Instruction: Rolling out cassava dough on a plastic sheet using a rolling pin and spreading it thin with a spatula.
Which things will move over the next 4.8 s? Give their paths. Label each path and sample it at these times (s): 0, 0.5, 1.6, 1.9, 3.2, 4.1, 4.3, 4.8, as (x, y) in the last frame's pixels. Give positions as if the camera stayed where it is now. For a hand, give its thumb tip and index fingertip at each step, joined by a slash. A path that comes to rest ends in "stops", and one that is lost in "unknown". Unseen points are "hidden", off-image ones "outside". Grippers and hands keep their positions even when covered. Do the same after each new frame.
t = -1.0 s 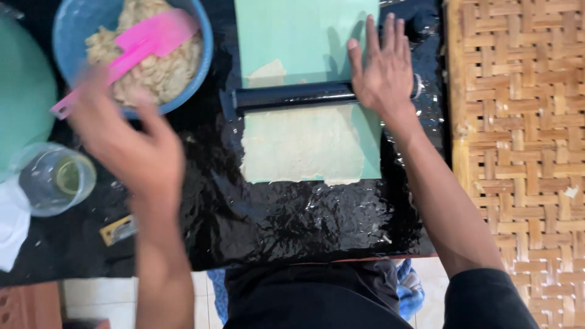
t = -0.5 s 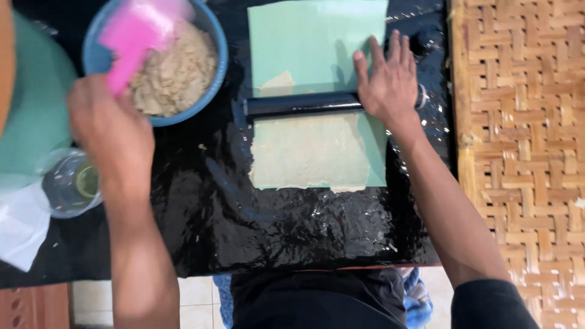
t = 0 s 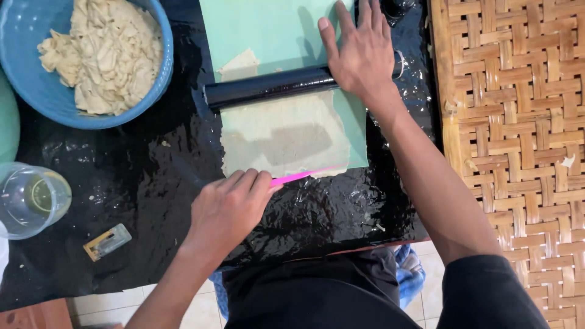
pink plastic spatula: (285, 179) (289, 176) (348, 198) (358, 149) (212, 129) (169, 156) stops
black rolling pin: (303, 80) (303, 80) (302, 80) (301, 80) (307, 77) (309, 103) (303, 106) (286, 47)
small dough scrap: (327, 173) (322, 178) (336, 185) (336, 172) (343, 143) stops
left hand: (273, 189)/(260, 185) (275, 184)/(265, 178) (318, 204)/(325, 186) (333, 171)/(331, 163) (227, 168)/(223, 161) (296, 117)/(296, 83) (292, 129)/(287, 81) (283, 98)/(255, 86)
right hand: (325, 23)/(341, 2) (324, 22)/(339, 3) (323, 23)/(338, 4) (321, 23)/(336, 4) (325, 22)/(338, 1) (359, 126)/(361, 91) (360, 142)/(363, 124) (352, 142)/(354, 134)

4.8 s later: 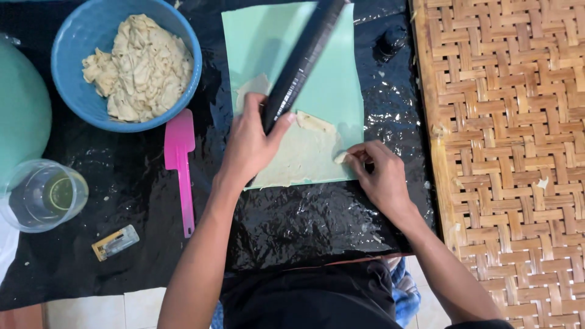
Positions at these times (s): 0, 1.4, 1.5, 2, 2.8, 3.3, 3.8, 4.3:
black rolling pin: (296, 73) (272, 110) (272, 111) (298, 135) (301, 112) (298, 110) (295, 103) (297, 128)
left hand: (292, 115)/(266, 104) (274, 151)/(256, 145) (274, 152)/(258, 147) (293, 153)/(288, 128) (298, 80)/(275, 46) (298, 75)/(279, 44) (290, 68)/(265, 37) (296, 131)/(269, 95)
right hand: (350, 158)/(352, 152) (304, 121)/(308, 113) (307, 120)/(309, 114) (338, 121)/(343, 104) (327, 71)/(336, 39) (325, 94)/(333, 66) (327, 82)/(339, 50) (332, 145)/(342, 108)

